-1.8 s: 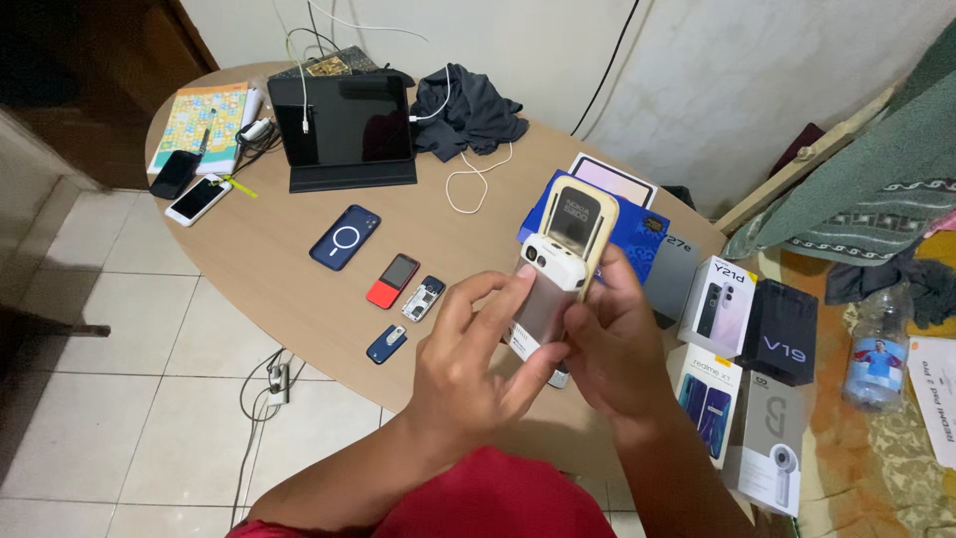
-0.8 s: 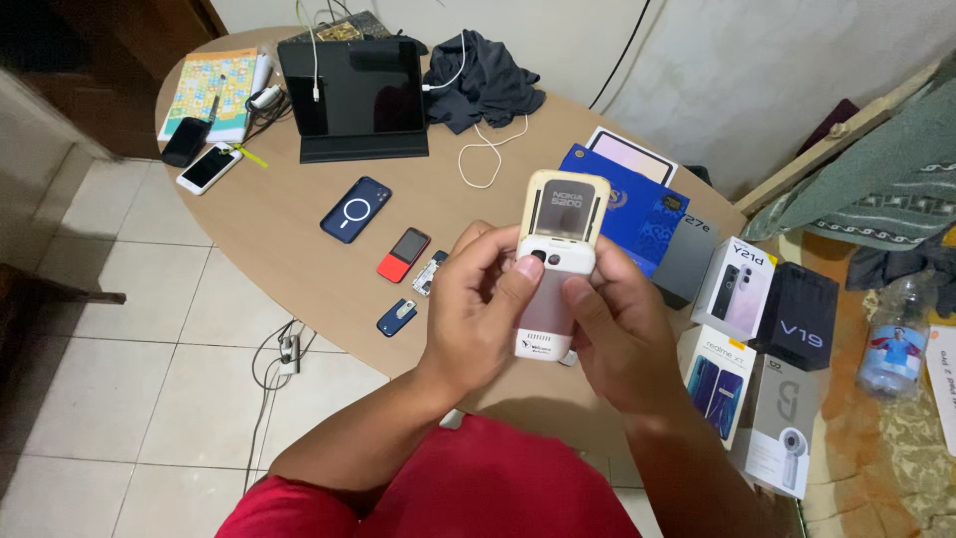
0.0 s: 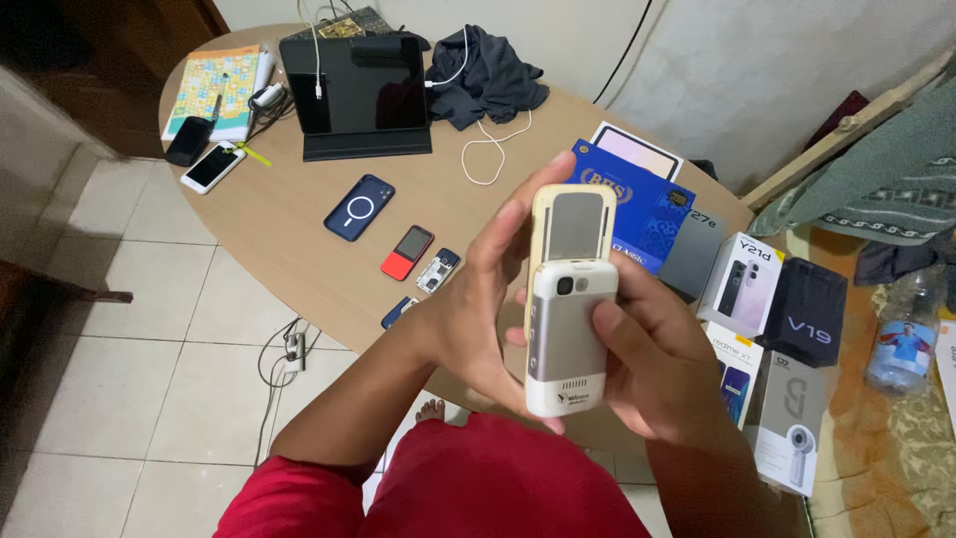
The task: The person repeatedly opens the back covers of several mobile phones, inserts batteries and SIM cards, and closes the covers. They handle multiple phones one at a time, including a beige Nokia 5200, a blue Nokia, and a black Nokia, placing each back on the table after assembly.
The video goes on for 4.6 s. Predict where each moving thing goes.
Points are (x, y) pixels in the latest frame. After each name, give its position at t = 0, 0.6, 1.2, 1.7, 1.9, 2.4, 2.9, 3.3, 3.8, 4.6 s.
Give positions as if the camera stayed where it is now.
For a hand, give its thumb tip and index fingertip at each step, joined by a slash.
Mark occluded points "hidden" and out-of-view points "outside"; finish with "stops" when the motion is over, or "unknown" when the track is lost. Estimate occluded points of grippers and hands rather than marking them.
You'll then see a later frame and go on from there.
beige and white Nokia 5200 slider phone: (569, 300) (573, 312) (591, 284) (577, 285) (571, 285) (555, 274) (566, 285) (565, 256) (576, 267) (603, 265)
left hand: (546, 429)/(518, 187) (550, 436)/(515, 195) (576, 343)/(574, 222) (579, 362)/(560, 208) (581, 361)/(558, 208) (574, 335)/(523, 160) (578, 340)/(519, 173) (514, 276)/(505, 187) (516, 262)/(519, 173) (552, 286)/(565, 200)
right hand: (605, 298)/(561, 256) (606, 321)/(562, 263) (602, 283)/(592, 234) (642, 258)/(550, 244) (632, 268)/(547, 251) (606, 284)/(528, 278) (618, 279)/(533, 270) (548, 300)/(615, 226) (560, 304)/(624, 261) (572, 273)/(626, 222)

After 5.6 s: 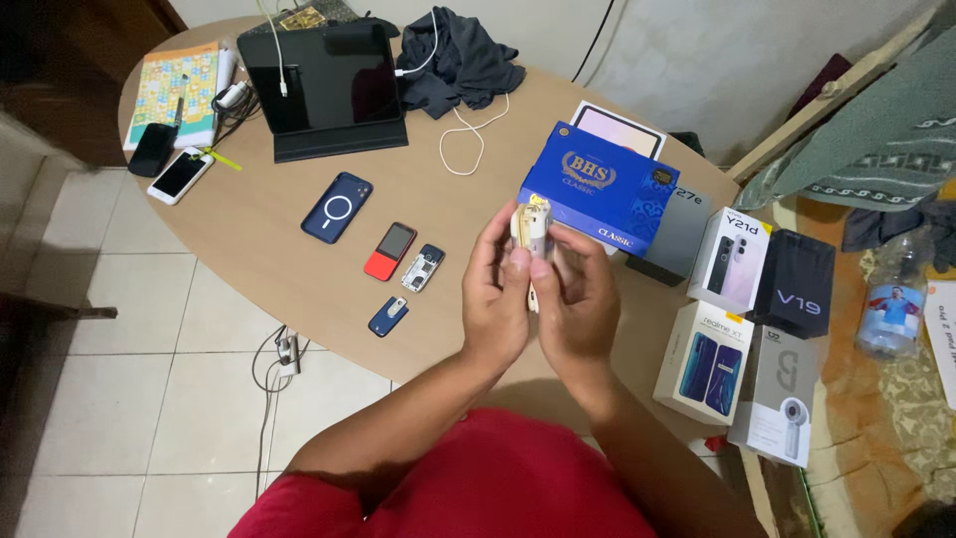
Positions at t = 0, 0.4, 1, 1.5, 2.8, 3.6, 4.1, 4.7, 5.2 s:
beige and white Nokia 5200 slider phone: (532, 251) (544, 253) (532, 262) (529, 299) (533, 300) (522, 304) (522, 304) (522, 304) hidden
blue Nokia phone body: (423, 267) (423, 267) (423, 267) (423, 267) (422, 251) (441, 244) (505, 216) (566, 227) (641, 234)
blue and silver phone back cover: (388, 315) (388, 315) (388, 315) (388, 315) (388, 315) (388, 315) (388, 315) (457, 266) (577, 263)
left hand: (523, 250)/(516, 208) (515, 258)/(511, 199) (517, 249)/(524, 232) (520, 286)/(528, 280) (449, 269)/(443, 264) (450, 283)/(434, 249) (442, 271)/(432, 243) (446, 274)/(452, 252) (581, 303)/(571, 258)
right hand: (539, 263)/(554, 230) (529, 278)/(553, 233) (540, 273)/(534, 258) (533, 305)/(528, 299) (520, 345)/(530, 314) (488, 278)/(482, 262) (554, 221)/(515, 215) (597, 249)/(583, 201) (628, 259)/(664, 188)

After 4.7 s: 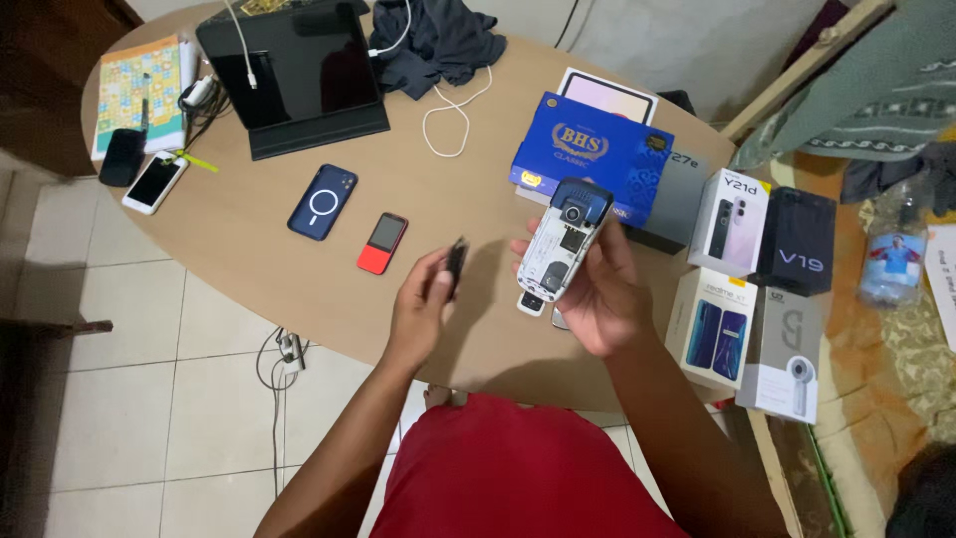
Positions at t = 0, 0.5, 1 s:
blue Nokia phone body: (563, 239) (642, 253) (670, 274)
blue and silver phone back cover: (454, 267) (578, 276) (582, 291)
left hand: (444, 276)/(448, 252) (585, 312)/(571, 267) (588, 325)/(572, 289)
right hand: (598, 246)/(579, 194) (632, 259)/(665, 179) (650, 280)/(677, 192)

